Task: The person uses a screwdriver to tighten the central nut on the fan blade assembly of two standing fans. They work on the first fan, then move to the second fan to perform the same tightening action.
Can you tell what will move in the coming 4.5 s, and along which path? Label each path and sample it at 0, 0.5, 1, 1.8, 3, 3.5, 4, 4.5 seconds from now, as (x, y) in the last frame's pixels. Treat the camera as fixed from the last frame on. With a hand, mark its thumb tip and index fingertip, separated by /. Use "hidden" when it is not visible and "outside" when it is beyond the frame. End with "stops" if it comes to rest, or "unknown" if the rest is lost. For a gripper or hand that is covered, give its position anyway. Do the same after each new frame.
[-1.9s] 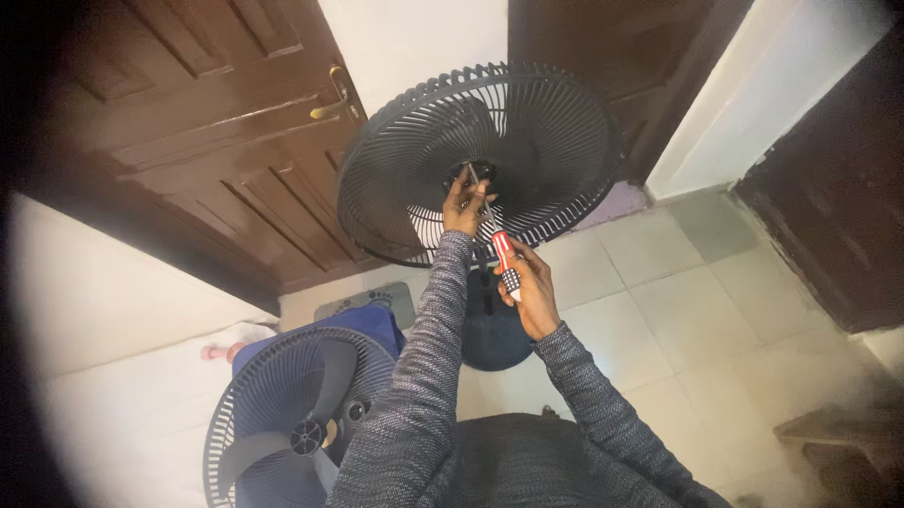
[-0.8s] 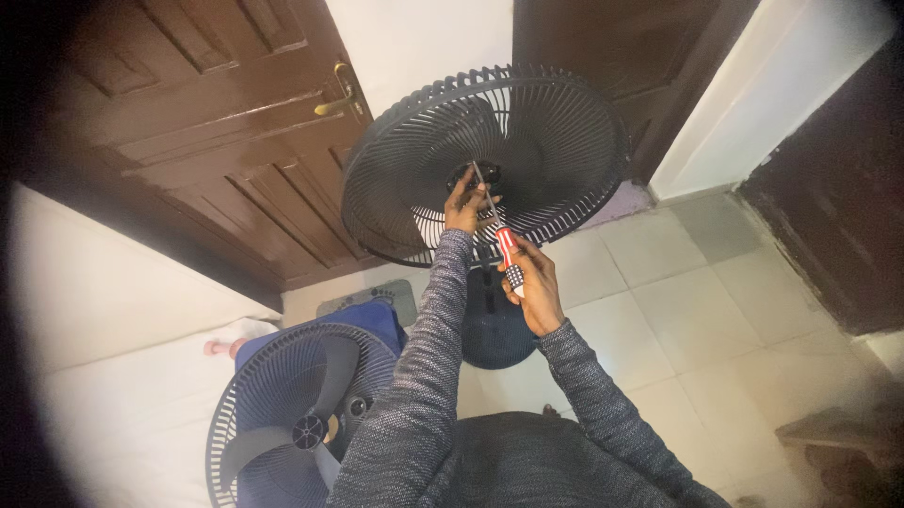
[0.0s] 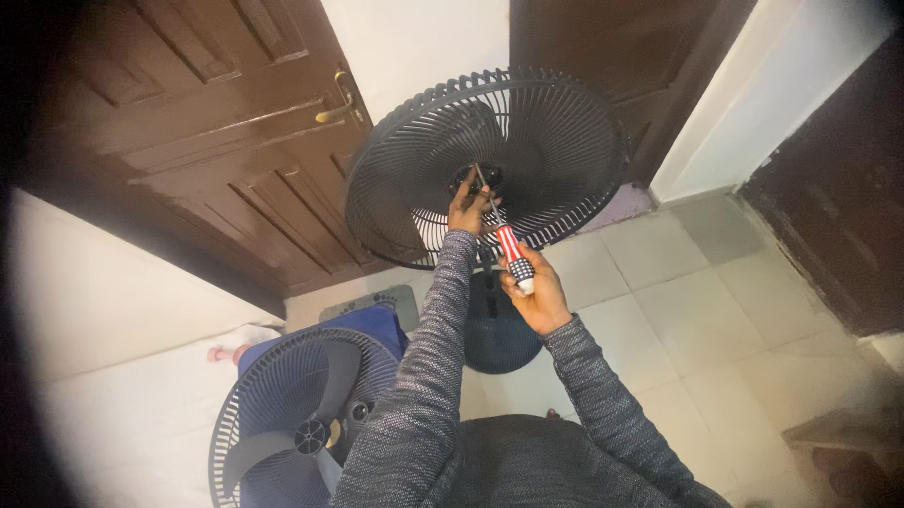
screwdriver with stars-and-stripes handle: (506, 237) (486, 266) (491, 274) (502, 266) (504, 260) (503, 262) (507, 257) (501, 270)
left hand: (487, 187)/(472, 168) (470, 199)/(457, 190) (470, 219)/(459, 197) (488, 225)/(480, 204) (485, 212)/(479, 201) (483, 204)/(488, 205) (479, 215)/(478, 212) (484, 235)/(467, 206)
right hand: (526, 244)/(506, 246) (497, 274)/(485, 268) (501, 282)/(492, 272) (511, 274)/(502, 265) (512, 271)/(505, 260) (508, 268)/(504, 260) (505, 266)/(509, 256) (503, 277)/(501, 269)

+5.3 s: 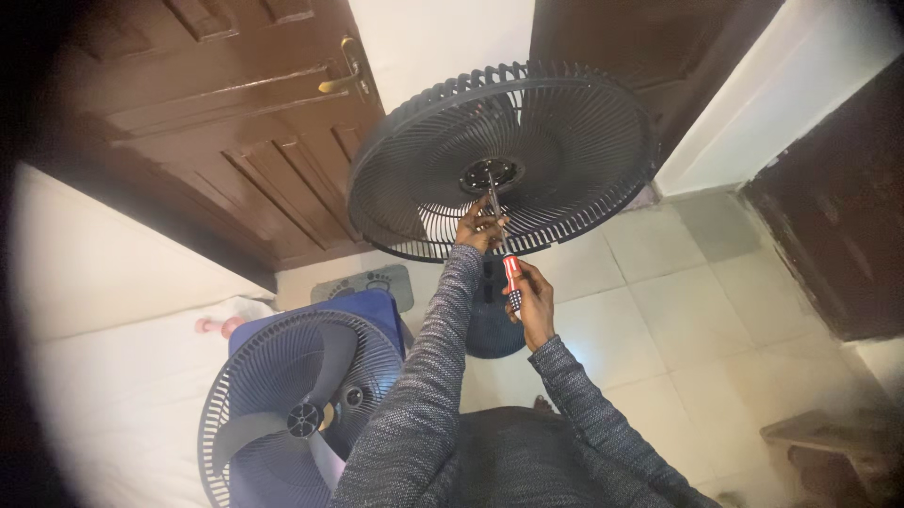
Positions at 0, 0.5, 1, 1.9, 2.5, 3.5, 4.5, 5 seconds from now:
left hand: (503, 224)/(486, 195) (499, 221)/(486, 194) (479, 235)/(480, 196) stops

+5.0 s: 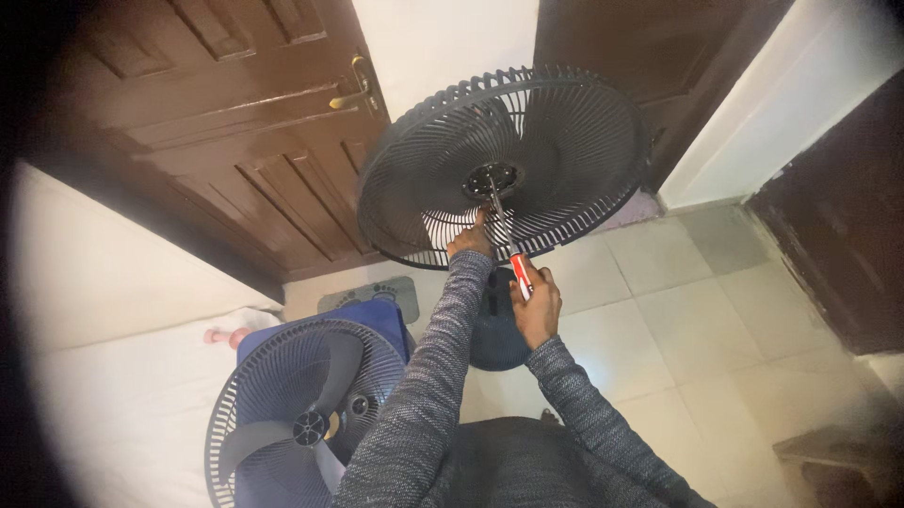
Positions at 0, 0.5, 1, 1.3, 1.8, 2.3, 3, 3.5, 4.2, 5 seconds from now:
left hand: (480, 238)/(480, 209) (503, 244)/(503, 240) (499, 240)/(509, 237) (510, 244)/(510, 246) (509, 251)/(508, 249) (505, 261)/(509, 254) stops

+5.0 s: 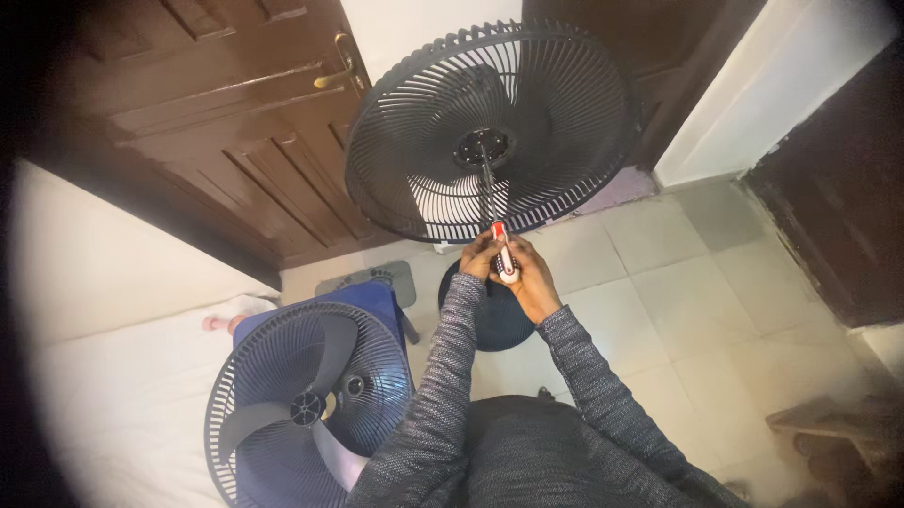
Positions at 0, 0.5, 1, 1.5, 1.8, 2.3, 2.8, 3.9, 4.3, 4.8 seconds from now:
left hand: (501, 239)/(498, 230) (500, 239)/(501, 232) (480, 186)/(479, 178) (478, 171)/(489, 178) (481, 167)/(492, 173) (480, 170)/(491, 176) (482, 177)/(490, 179) (500, 238)/(502, 234) (497, 236)/(498, 230) (493, 220)/(493, 213)

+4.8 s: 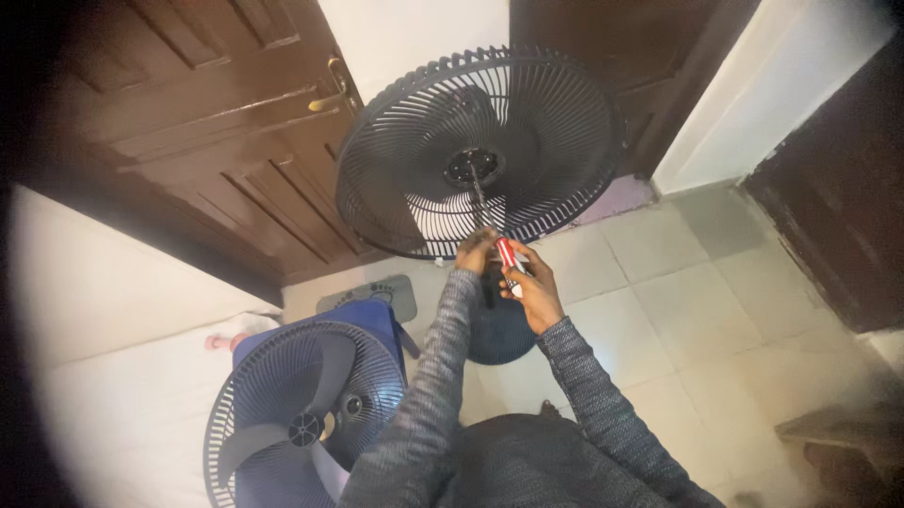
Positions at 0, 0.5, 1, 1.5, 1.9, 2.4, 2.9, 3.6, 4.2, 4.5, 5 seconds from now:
screwdriver with stars-and-stripes handle: (504, 250) (512, 257) (510, 256) (509, 258) (507, 259) (517, 263) (537, 270) (530, 268) stops
left hand: (492, 238)/(492, 231) (474, 192)/(482, 196) (467, 193)/(482, 196) (465, 192)/(475, 198) (472, 198)/(461, 209) (477, 192)/(461, 211) (475, 201)/(457, 211) (480, 201)/(460, 204) (471, 199)/(464, 195) (474, 206)/(459, 217) (481, 197)/(468, 205)
right hand: (506, 271)/(508, 245) (510, 287)/(517, 252) (509, 277)/(517, 257) (502, 281)/(515, 254) (501, 275)/(511, 248) (514, 289)/(516, 252) (540, 297)/(545, 264) (528, 292)/(538, 263) (527, 292)/(535, 263) (528, 290)/(535, 263) (530, 284)/(532, 263)

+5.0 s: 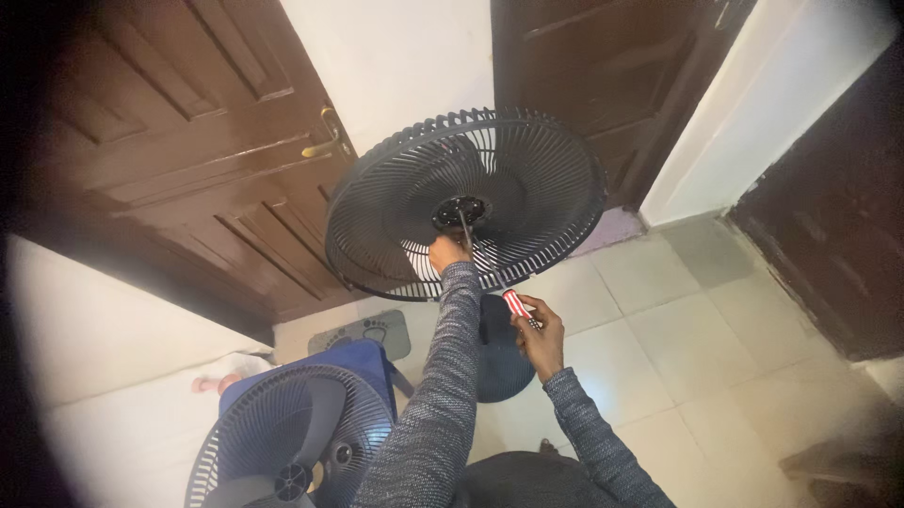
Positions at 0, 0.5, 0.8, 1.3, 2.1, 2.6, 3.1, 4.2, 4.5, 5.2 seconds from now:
screwdriver with stars-and-stripes handle: (511, 299) (512, 300) (504, 328) (424, 365) (346, 486) (333, 458) (334, 448) (463, 317) (477, 305) (471, 308)
small metal screw: hidden hidden (459, 272) (396, 367) (333, 505) (325, 478) hidden hidden hidden hidden
left hand: (468, 233)/(456, 240) (464, 242)/(461, 240) (457, 278)/(457, 271) (394, 373)/(392, 368) outside/(336, 505) (330, 488)/(328, 480) (329, 483)/(327, 476) (451, 276)/(460, 273) (452, 262)/(446, 244) (450, 267)/(446, 247)
right hand: (517, 318)/(519, 297) (519, 314)/(518, 300) (502, 339)/(501, 335) (402, 375)/(400, 368) (332, 507)/(333, 504) (324, 479)/(324, 477) (326, 469)/(326, 463) (452, 331)/(451, 323) (477, 318)/(472, 290) (471, 320)/(468, 294)

